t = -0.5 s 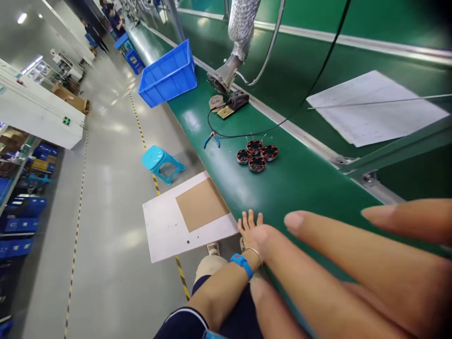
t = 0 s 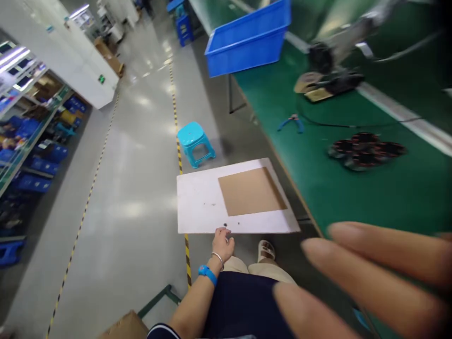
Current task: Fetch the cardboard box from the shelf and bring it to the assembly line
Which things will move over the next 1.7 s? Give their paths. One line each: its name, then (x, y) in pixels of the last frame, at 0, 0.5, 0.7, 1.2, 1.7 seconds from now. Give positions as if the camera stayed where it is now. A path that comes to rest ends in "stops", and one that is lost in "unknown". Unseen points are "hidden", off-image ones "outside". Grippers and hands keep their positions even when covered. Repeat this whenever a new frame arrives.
large taped cardboard box: (126, 329) (126, 329) (126, 329) outside outside

